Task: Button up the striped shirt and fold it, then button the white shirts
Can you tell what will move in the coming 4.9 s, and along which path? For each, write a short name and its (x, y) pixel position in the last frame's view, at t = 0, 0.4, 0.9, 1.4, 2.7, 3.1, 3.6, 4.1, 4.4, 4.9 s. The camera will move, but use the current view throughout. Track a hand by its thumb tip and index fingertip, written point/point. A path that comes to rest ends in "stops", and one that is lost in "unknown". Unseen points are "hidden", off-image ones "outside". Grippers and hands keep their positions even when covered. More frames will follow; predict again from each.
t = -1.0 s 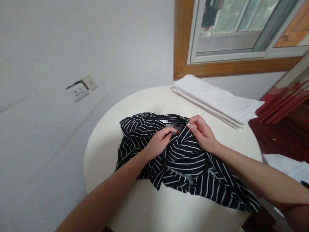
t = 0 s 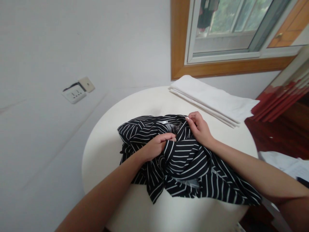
left hand: (175, 142)/(176, 147) (171, 137)/(174, 142) (165, 138)/(174, 133) (170, 136)/(171, 139) (173, 138)/(176, 140) (172, 139)/(177, 135) (169, 140)/(174, 135) (171, 143)/(175, 137) (172, 136)/(177, 134) (174, 138)/(177, 134)
right hand: (188, 119)/(189, 120) (191, 116)/(192, 117) (193, 114)/(194, 116) (195, 113)/(194, 110) (178, 134)/(178, 135) (179, 131)/(179, 134) (177, 134)/(177, 136) (179, 133)/(179, 135) (180, 127)/(180, 131) (180, 130)/(179, 132)

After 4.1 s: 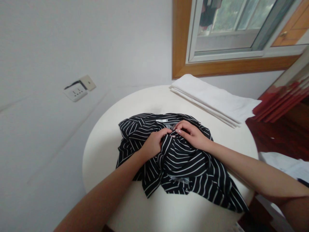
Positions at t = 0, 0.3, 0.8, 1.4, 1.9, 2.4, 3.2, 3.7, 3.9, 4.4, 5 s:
left hand: (170, 142)/(174, 136) (171, 135)/(176, 134) (173, 137)/(176, 134) (171, 141)/(175, 138) (171, 137)/(176, 135) (173, 141)/(176, 138) (167, 141)/(174, 137) (165, 141)/(173, 140) (165, 141)/(172, 141) (166, 140)/(175, 137) (167, 146)/(171, 146)
right hand: (178, 132)/(178, 134) (179, 127)/(180, 130) (179, 129)/(178, 131) (178, 130)/(178, 133) (179, 128)/(179, 131) (178, 129)/(179, 133) (177, 133)/(178, 139) (178, 139)/(175, 142) (177, 139)/(174, 142) (179, 141)/(172, 145) (181, 149)/(177, 149)

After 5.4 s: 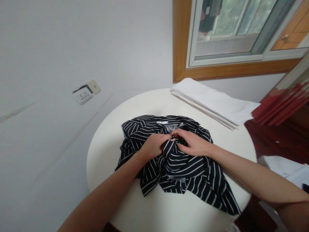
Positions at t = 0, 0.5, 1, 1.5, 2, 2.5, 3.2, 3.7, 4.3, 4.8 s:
black shirt with white stripes: (174, 160) (174, 157) (172, 155) (171, 156) (170, 155) (171, 155) stops
left hand: (168, 143)/(171, 143) (161, 128)/(161, 133) (150, 120)/(150, 120) (174, 141)/(174, 144) (167, 133)/(172, 131) (169, 135)/(174, 132) (167, 136)/(172, 133) (167, 136)/(170, 132) (166, 134)/(168, 132) (163, 131)/(165, 129)
right hand: (179, 146)/(170, 138) (184, 131)/(176, 129) (187, 122)/(185, 120) (189, 120)/(186, 118) (188, 119)/(186, 118) (188, 119)/(187, 118) (188, 122)/(187, 120) (186, 125)/(184, 122) (185, 127)/(183, 125) (188, 125)/(186, 124)

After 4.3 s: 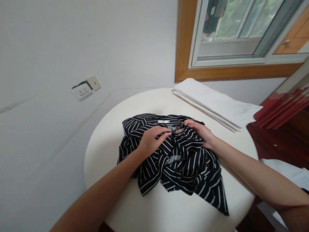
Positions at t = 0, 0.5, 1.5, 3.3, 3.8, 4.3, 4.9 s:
black shirt with white stripes: (174, 157) (174, 157) (175, 158) (176, 147) (163, 142) (149, 137) (148, 140)
left hand: (168, 134)/(171, 132) (165, 131)/(168, 129) (145, 116)/(147, 114) (165, 86)/(161, 78) unknown
right hand: (188, 127)/(186, 125) (190, 126)/(189, 124) (199, 116)/(194, 116) unknown

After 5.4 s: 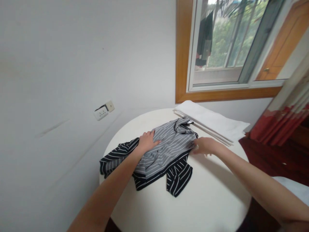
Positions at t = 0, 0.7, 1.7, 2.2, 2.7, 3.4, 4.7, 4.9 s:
black shirt with white stripes: (158, 153) (157, 150) (156, 141) (147, 143) (140, 137) (126, 129) (130, 126) (131, 126)
left hand: (161, 140)/(154, 130) (150, 169)/(151, 171) (146, 143)/(146, 137) (145, 145)/(144, 140) (149, 137)/(148, 132) (133, 128)/(132, 128) (137, 129)/(134, 122) (140, 129)/(138, 121)
right hand: (193, 154)/(196, 149) (197, 139)/(194, 139) (185, 162)/(174, 163) (159, 128)/(155, 121) (188, 132)/(184, 131) (191, 133)/(187, 131) (226, 122)/(225, 121) (222, 119)/(219, 115)

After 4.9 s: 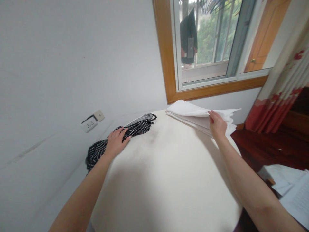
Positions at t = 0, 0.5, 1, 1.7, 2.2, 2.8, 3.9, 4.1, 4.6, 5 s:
white shirt: (203, 113) (195, 111) (174, 156) (166, 160) (165, 166) (160, 156) (158, 159) (164, 168) (170, 169) (173, 183)
left hand: (130, 137)/(128, 129) (150, 147)/(151, 139) (150, 145)/(151, 143) (122, 164)/(118, 167) (124, 162)/(117, 170) (127, 150)/(122, 151) (128, 149)/(124, 141) (150, 171)/(152, 152) (155, 153)/(150, 146) unknown
right hand: (211, 117)/(209, 112) (197, 120)/(191, 115) (199, 135)/(191, 134) unknown

